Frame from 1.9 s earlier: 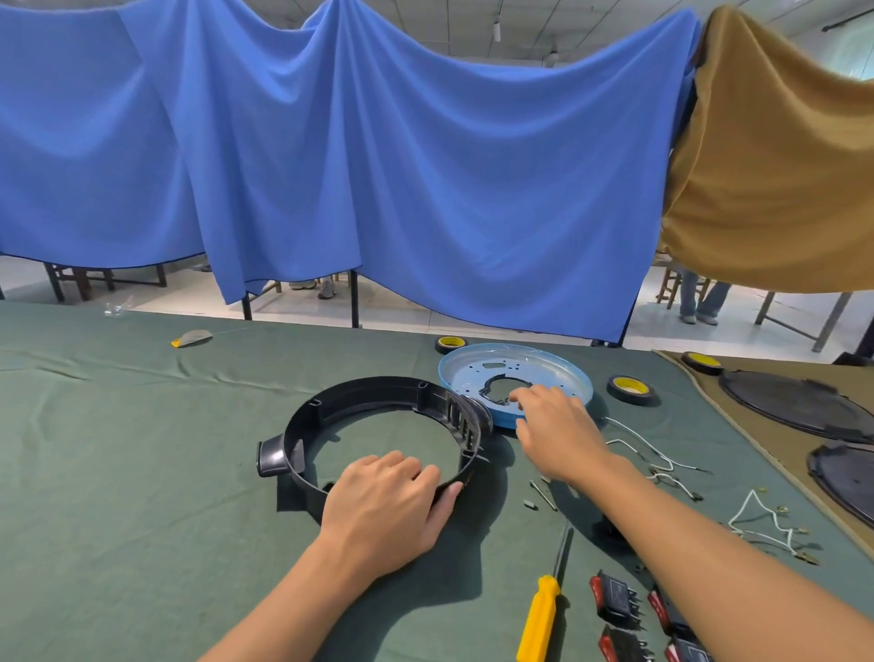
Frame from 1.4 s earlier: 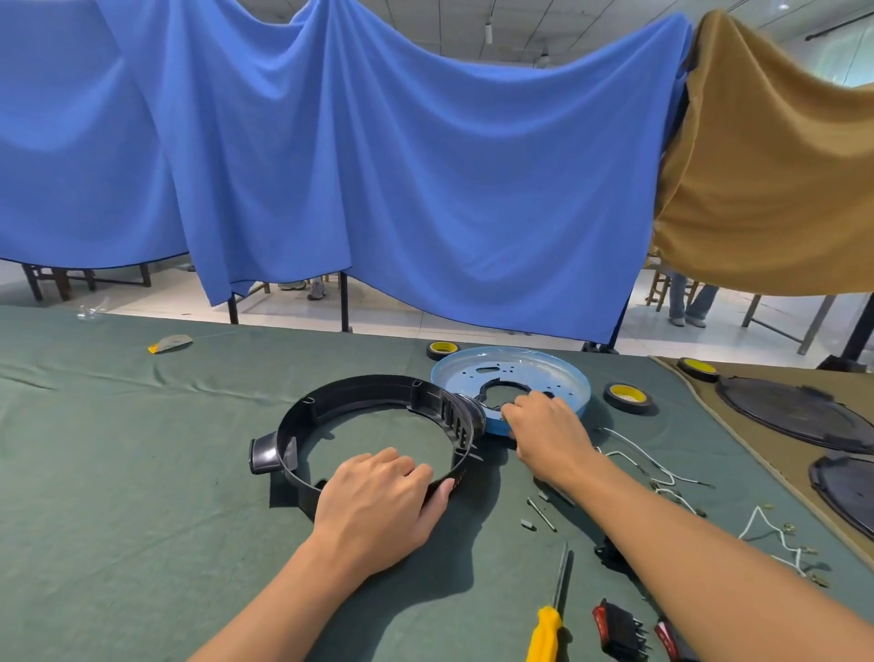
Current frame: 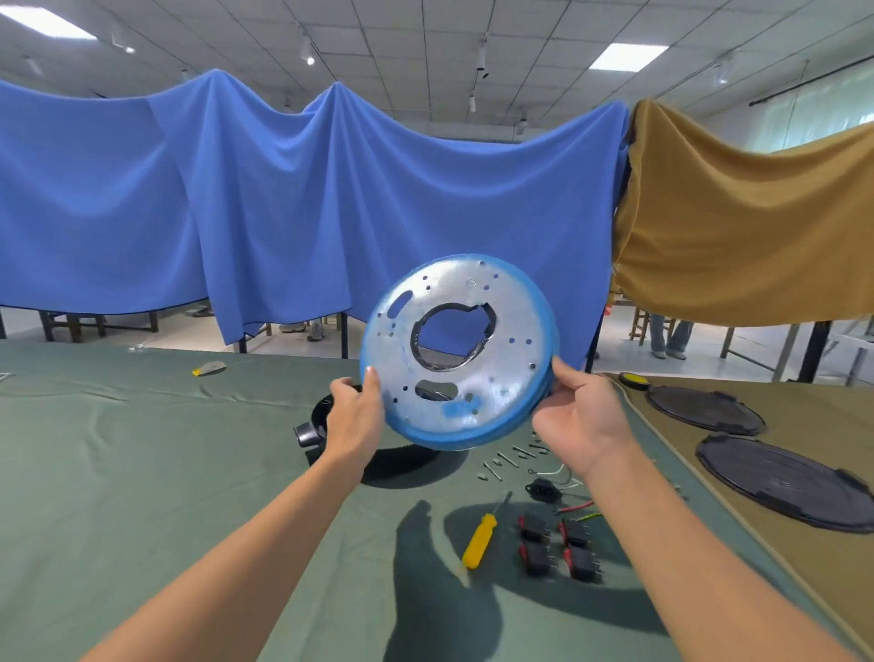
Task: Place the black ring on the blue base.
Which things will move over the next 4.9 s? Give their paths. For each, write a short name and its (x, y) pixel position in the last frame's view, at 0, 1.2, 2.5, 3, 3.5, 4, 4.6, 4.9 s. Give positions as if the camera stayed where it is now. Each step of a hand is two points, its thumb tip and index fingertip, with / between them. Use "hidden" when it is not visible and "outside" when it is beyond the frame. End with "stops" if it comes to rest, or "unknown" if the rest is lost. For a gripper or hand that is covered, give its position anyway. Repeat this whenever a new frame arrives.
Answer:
black plastic ring: (376, 440) (376, 440) (376, 440) (376, 440) (376, 440) (380, 413) (382, 398) (384, 369)
round blue base: (459, 351) (385, 540) (373, 543) (369, 550) (417, 546) (408, 526) (398, 527) (392, 513)
yellow-handled screwdriver: (483, 534) hidden (496, 529) (517, 535) (517, 522) stops
left hand: (367, 364)/(361, 381) (295, 477)/(298, 504) (299, 480)/(301, 517) (307, 474)/(313, 495) (344, 468)/(348, 485) (360, 436)/(357, 418) (379, 411)/(386, 407) (373, 394)/(376, 392)
right hand: (542, 358)/(525, 340) (497, 479)/(483, 486) (488, 498)/(499, 513) (504, 500)/(503, 500) (470, 464)/(472, 473) (452, 452)/(454, 454) (413, 469)/(432, 445) (389, 492)/(422, 452)

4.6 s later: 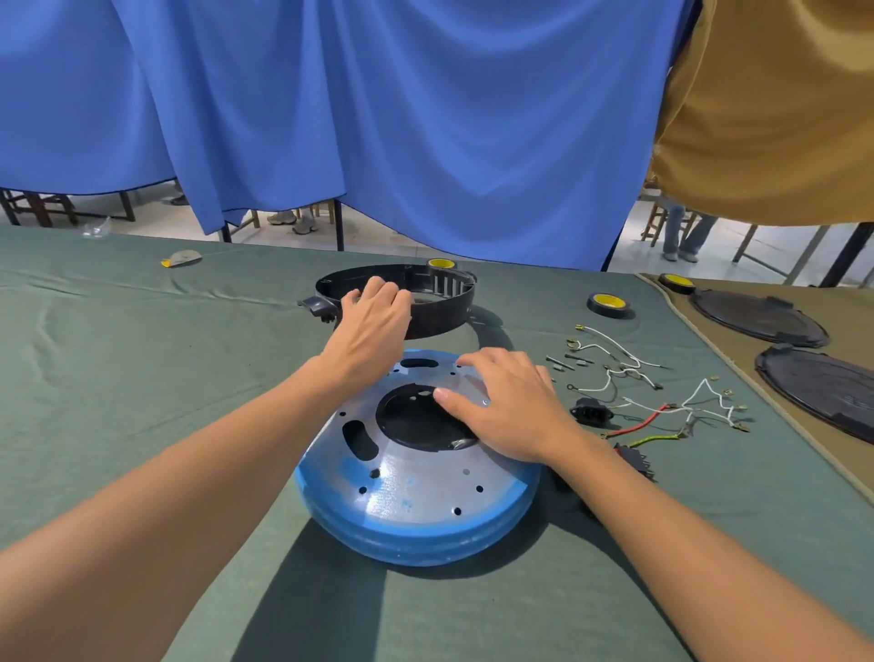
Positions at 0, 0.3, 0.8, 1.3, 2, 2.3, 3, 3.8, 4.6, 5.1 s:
black plastic ring: (396, 298) (400, 259) (413, 247) (480, 224) (522, 264) (491, 272) (409, 337) (411, 356) (416, 361) (419, 363)
round blue base: (418, 448) (410, 433) (410, 400) (412, 386) stops
left hand: (389, 313)/(398, 309) (382, 293)/(386, 290) (386, 286)/(391, 283) (424, 220)/(432, 220) (406, 250)/(431, 244) (387, 225)/(396, 227) (314, 306)/(297, 339) (341, 285)/(336, 315) (349, 293)/(329, 332) (356, 302)/(346, 331)
right hand: (436, 386)/(455, 356) (408, 413)/(443, 363) (400, 388)/(443, 344) (535, 301)/(525, 316) (633, 274)/(606, 271) (592, 271)/(568, 286) (507, 300)/(499, 329) (480, 312)/(491, 337) (491, 339)/(473, 315) (501, 337)/(475, 296)

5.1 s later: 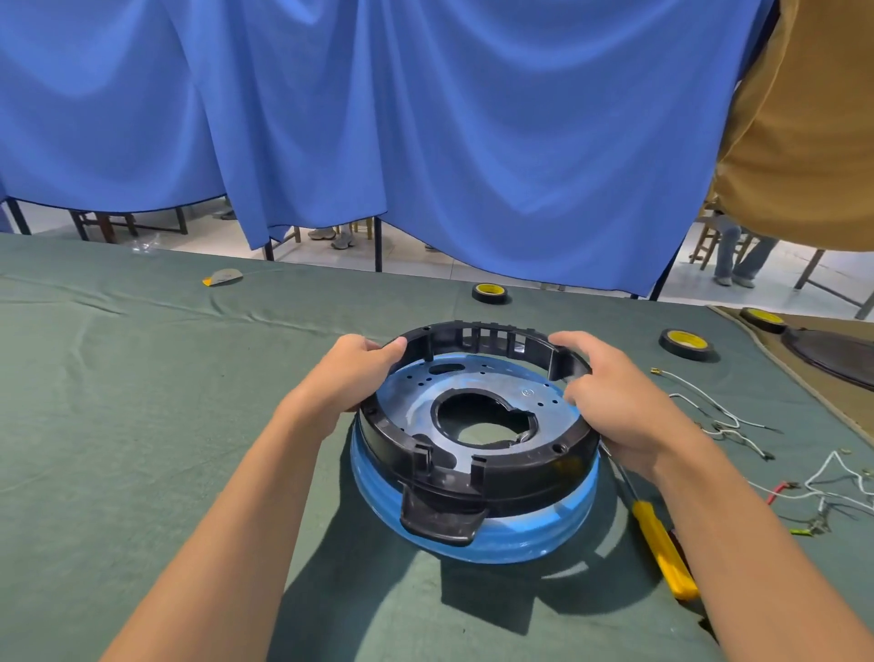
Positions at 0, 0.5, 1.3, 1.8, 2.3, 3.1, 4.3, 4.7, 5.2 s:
left hand: (405, 338)/(392, 370) (385, 353)/(384, 360) (380, 349)/(385, 367) (381, 347)/(386, 363) (402, 337)/(399, 348) (357, 315)/(336, 361) (388, 336)/(385, 358) stops
right hand: (574, 387)/(542, 336) (572, 402)/(535, 346) (567, 389)/(549, 332) (564, 387)/(541, 335) (562, 359)/(581, 409) (548, 359)/(549, 398) (552, 357)/(537, 368) (554, 366)/(538, 378) (550, 362)/(540, 379)

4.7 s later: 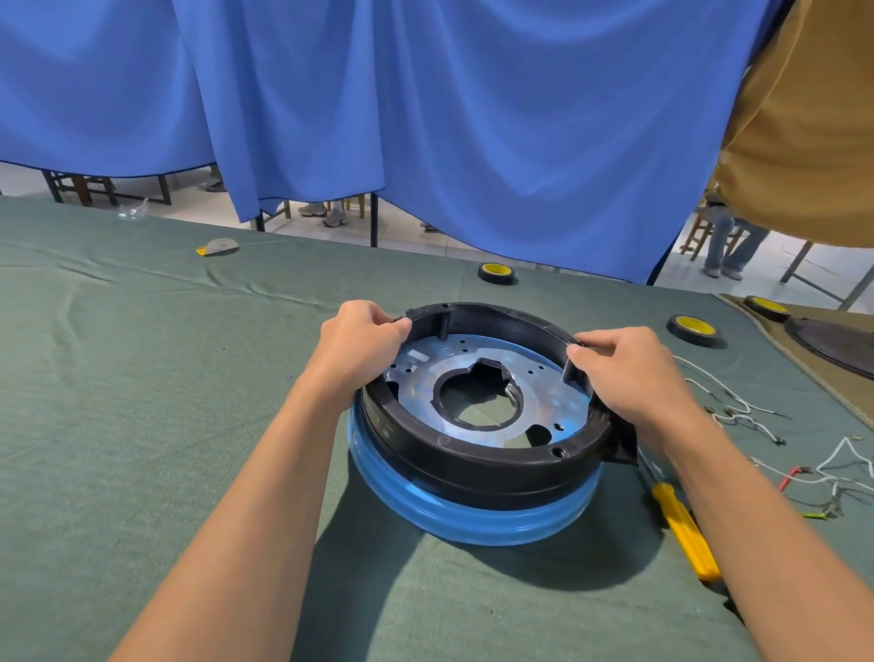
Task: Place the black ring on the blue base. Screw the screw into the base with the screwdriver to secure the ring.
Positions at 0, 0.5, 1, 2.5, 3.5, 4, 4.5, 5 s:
black plastic ring: (486, 401) (484, 402) (478, 397) (460, 384) stops
round blue base: (475, 434) (474, 431) (469, 430) (456, 411) stops
short metal screw: hidden hidden hidden (621, 439) (616, 381) (571, 361) stops
left hand: (403, 312)/(398, 332) (399, 313)/(393, 335) (632, 397)/(540, 369) (561, 375)/(547, 353) (555, 368)/(547, 359) (567, 363)/(513, 361) (564, 367)/(519, 365) (564, 367)/(523, 366)
right hand: (574, 347)/(557, 358) (570, 342)/(562, 360) (601, 336)/(582, 384) (628, 445)/(615, 434) (615, 377)/(622, 381) (584, 353)/(569, 351) (606, 354)/(568, 351) (619, 360)/(564, 360)

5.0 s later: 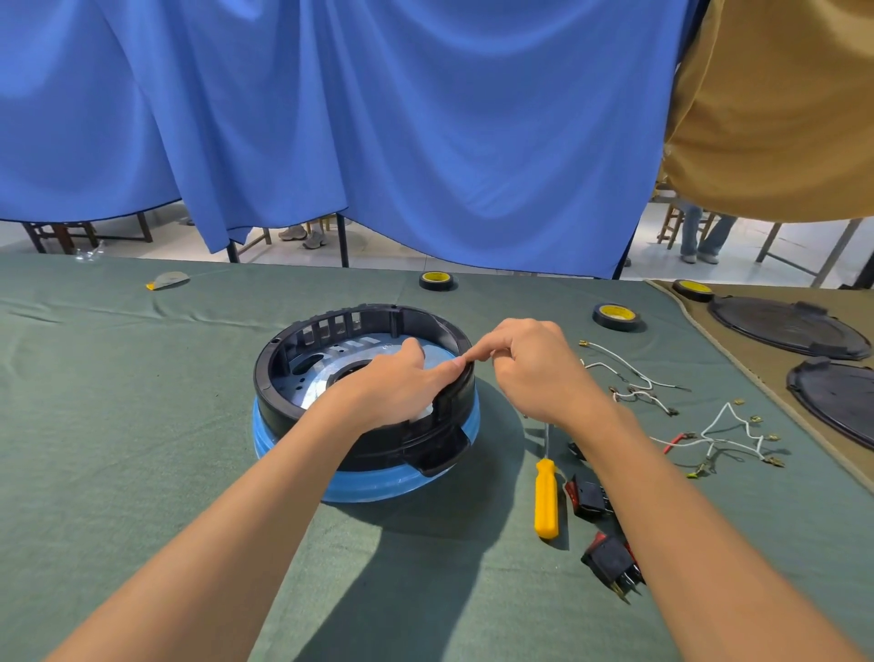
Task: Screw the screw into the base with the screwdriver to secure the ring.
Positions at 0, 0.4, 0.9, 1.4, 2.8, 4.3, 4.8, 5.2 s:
black plastic ring: (365, 385) (364, 385) (365, 385) (366, 386) (365, 385) (361, 387) (390, 360) (413, 316)
round blue base: (366, 412) (366, 412) (366, 412) (366, 412) (366, 413) (365, 417) (414, 398) (460, 343)
long metal screw: hidden hidden hidden hidden hidden (516, 392) (528, 376) (537, 364)
left hand: (457, 362)/(431, 365) (457, 360)/(427, 366) (447, 361)/(426, 374) (443, 362)/(430, 372) (462, 348)/(411, 361) (476, 357)/(423, 359) (486, 315)/(469, 343) (455, 209)/(474, 243)
right hand: (503, 351)/(458, 356) (488, 344)/(461, 348) (474, 350)/(454, 350) (507, 336)/(471, 351) (531, 340)/(506, 343) (530, 397)/(530, 386) (522, 413)/(518, 397) (560, 368)/(525, 346)

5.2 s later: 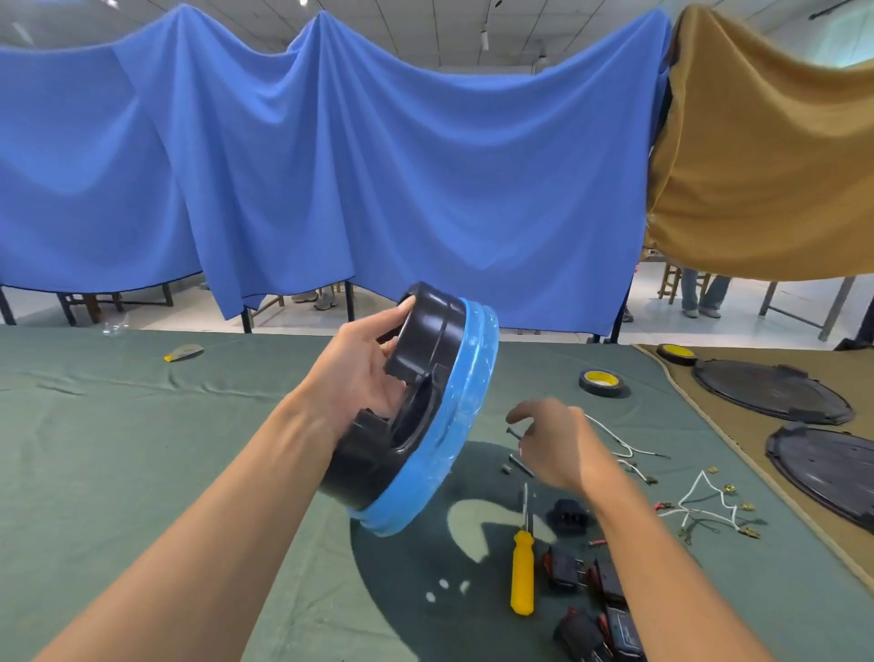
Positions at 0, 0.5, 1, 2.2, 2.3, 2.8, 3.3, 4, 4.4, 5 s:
black plastic ring: (393, 396) (377, 396) (343, 435) (330, 434) (326, 434) (311, 445) (302, 467) (381, 522) (366, 532) (361, 540)
round blue base: (434, 420) (433, 391) (408, 425) (424, 435) (421, 434) (406, 440) (387, 452) (412, 458) (403, 463) (392, 467)
long metal screw: (515, 434) (512, 370) (405, 385) hidden hidden hidden hidden hidden (346, 481) (325, 472)
left hand: (425, 307)/(449, 329) (378, 311)/(421, 325) (331, 368)/(387, 363) (298, 357)/(311, 363) (288, 357)/(304, 367) (245, 384)/(257, 396) (237, 394)/(233, 433) (319, 463)/(344, 484) (312, 473)/(317, 500) (306, 467)/(342, 496)
right hand: (536, 438)/(505, 416) (529, 376)/(491, 352) (422, 379)/(386, 347) (333, 409)/(318, 395) (324, 414)/(310, 410) (278, 454)/(275, 409) (294, 458)/(280, 423) (316, 470)/(295, 452) (311, 487)/(317, 478) (275, 479)/(287, 474)

